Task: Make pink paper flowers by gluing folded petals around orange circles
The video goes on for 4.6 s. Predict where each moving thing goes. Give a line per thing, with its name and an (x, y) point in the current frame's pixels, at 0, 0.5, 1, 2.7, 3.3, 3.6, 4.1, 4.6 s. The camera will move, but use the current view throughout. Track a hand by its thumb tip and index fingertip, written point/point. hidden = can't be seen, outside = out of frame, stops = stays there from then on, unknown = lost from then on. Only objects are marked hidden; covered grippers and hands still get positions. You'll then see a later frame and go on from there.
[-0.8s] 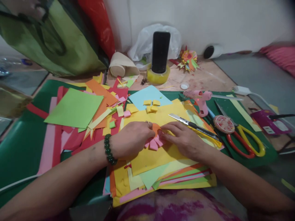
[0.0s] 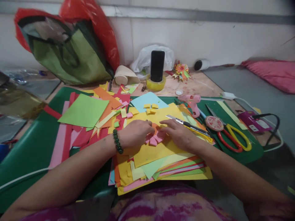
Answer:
left hand: (147, 136)/(149, 138) (146, 136)/(148, 138) (145, 136)/(148, 138) (145, 137)/(145, 141) (146, 134)/(146, 138) (145, 133)/(147, 137) (147, 130)/(150, 130) unknown
right hand: (169, 131)/(159, 130) (163, 134)/(160, 123) (165, 140)/(159, 135) (188, 122)/(185, 123) (165, 132)/(159, 135) (178, 123)/(171, 122) (172, 130)/(163, 126) (191, 118)/(194, 123)

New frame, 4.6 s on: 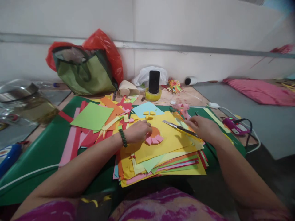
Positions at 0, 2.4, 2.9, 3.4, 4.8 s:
pink hot glue gun: (183, 109) (176, 129) (178, 125) (188, 110) (184, 110)
pink paper petal: (131, 121) (131, 121) (131, 121) (131, 121) (162, 125)
right hand: (184, 122)/(187, 126) (171, 134)/(184, 138) (174, 131)/(174, 133) (182, 113)/(189, 122) (162, 124)/(161, 123)

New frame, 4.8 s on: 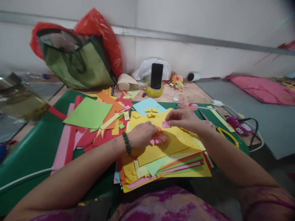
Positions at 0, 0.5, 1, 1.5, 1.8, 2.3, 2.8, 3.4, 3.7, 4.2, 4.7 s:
pink paper petal: (166, 125) (164, 132) (164, 133) (164, 133) (164, 133) (164, 133) (163, 134) hidden hidden hidden hidden
right hand: (167, 124)/(166, 122) (165, 131)/(163, 132) (164, 131)/(162, 133) (164, 130)/(162, 132) (164, 131)/(162, 132) (164, 131)/(163, 133) (166, 131)/(160, 134) (165, 132)/(159, 136) (164, 133)/(160, 137) (168, 129)/(160, 133) (165, 132)/(160, 138)

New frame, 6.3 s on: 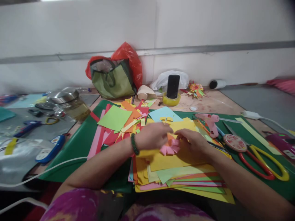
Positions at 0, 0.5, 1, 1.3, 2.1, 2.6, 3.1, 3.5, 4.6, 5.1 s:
pink paper petal strip: (143, 115) (136, 109) (127, 101) (132, 98) (173, 127) (175, 126) (174, 128) (174, 129) (192, 122) (183, 124)
left hand: (164, 136)/(169, 135) (145, 116)/(144, 118) (129, 100)/(127, 100) (133, 99)/(133, 96) (176, 130)/(175, 130) (177, 128)/(174, 129) (178, 131)/(175, 130) (177, 130)/(176, 128) (99, 79)/(105, 87) (136, 100)/(137, 93)
right hand: (184, 137)/(175, 135) (187, 131)/(179, 129) (187, 131)/(181, 128) (186, 129)/(181, 126) (173, 125)/(177, 128) (174, 127)/(179, 124) (172, 128)/(178, 123) (172, 128)/(178, 123) (193, 122)/(195, 117) (183, 125)/(186, 121)

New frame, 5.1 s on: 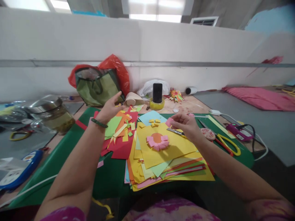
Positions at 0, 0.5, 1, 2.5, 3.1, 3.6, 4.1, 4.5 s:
pink hot glue gun: (189, 118) (189, 118) (189, 118) (163, 124) (182, 113) (182, 116) stops
pink paper petal strip: (170, 122) (161, 128) (154, 128) hidden (146, 125) (153, 118) (163, 124) (164, 127)
left hand: (128, 105)/(128, 99) (164, 129)/(161, 131) (157, 128)/(153, 129) (149, 133)/(150, 133) (149, 124)/(146, 123) (154, 116)/(149, 117) (165, 125)/(160, 127) (163, 128)/(164, 131)
right hand: (169, 122)/(172, 119) (162, 129)/(163, 126) (188, 123)/(196, 129) (162, 132)/(174, 132) (174, 116)/(180, 121) (182, 127)/(187, 129) (163, 126)/(166, 128) (164, 127)/(168, 126)

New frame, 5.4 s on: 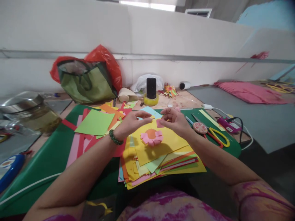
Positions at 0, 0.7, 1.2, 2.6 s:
pink paper petal strip: (160, 123) (156, 128) (156, 127) hidden
left hand: (152, 117)/(150, 117) (155, 126)/(153, 129) (155, 126)/(153, 123) (147, 136)/(147, 138)
right hand: (157, 122)/(162, 115) (153, 126)/(156, 118) (153, 129)/(153, 119) unknown

